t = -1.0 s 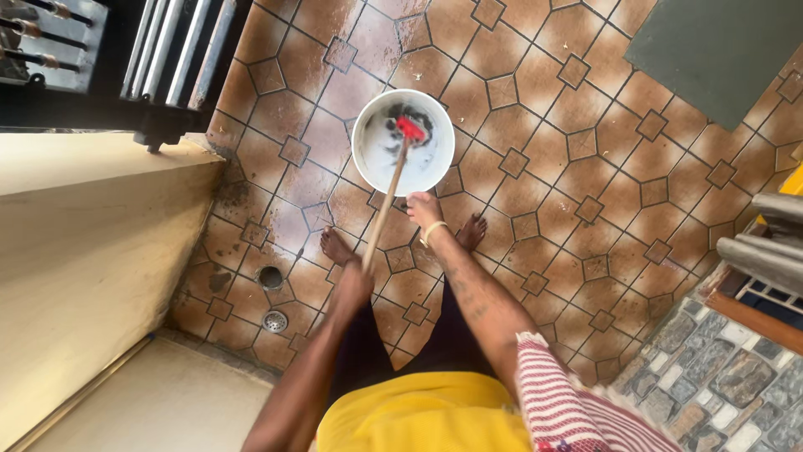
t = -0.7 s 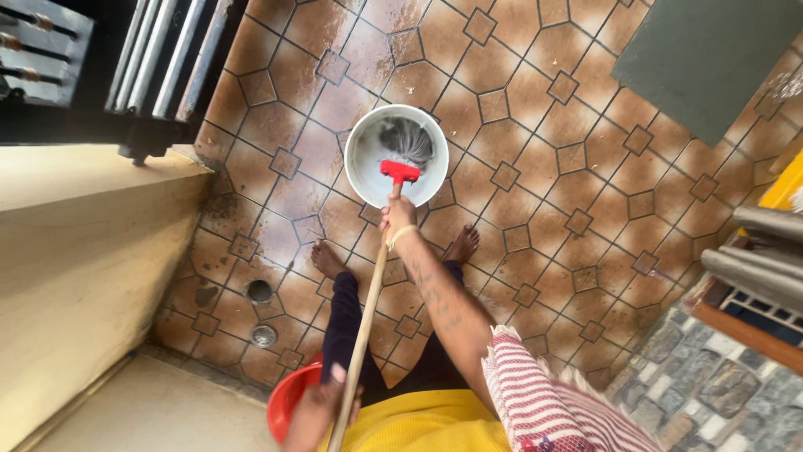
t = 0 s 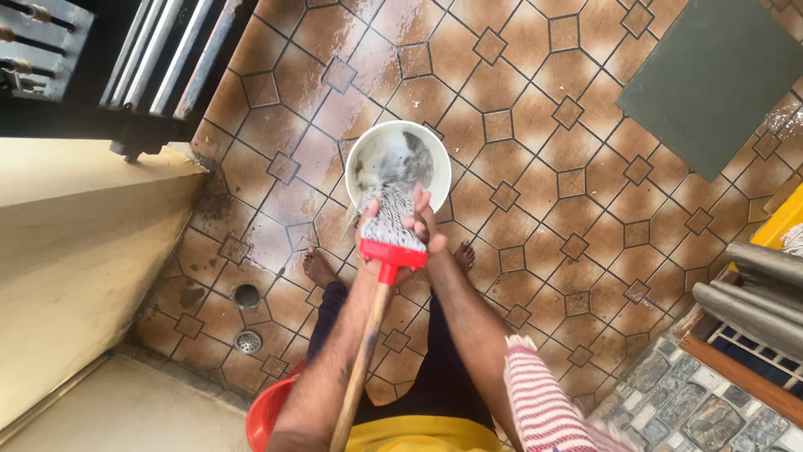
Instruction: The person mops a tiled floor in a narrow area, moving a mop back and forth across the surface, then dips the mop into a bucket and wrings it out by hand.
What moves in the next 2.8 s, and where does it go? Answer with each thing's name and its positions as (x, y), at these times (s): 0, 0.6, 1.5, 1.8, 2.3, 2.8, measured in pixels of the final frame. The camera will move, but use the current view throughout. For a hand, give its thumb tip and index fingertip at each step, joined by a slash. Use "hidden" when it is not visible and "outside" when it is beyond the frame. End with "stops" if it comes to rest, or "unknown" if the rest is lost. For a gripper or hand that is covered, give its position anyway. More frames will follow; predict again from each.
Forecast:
string mop with wooden handle and red clamp: (383, 291) (387, 294) (403, 300) (420, 281) (423, 343) (407, 326)
left hand: (373, 203)/(424, 200) (377, 209)/(425, 220) (408, 216)/(438, 214) (437, 209)/(440, 210) (435, 252)/(465, 251) (417, 225)/(446, 220)
right hand: (417, 213)/(404, 223) (413, 177)/(408, 164) (422, 154)/(407, 155) (393, 169)/(394, 165) (462, 173)/(449, 143) (403, 169)/(400, 152)

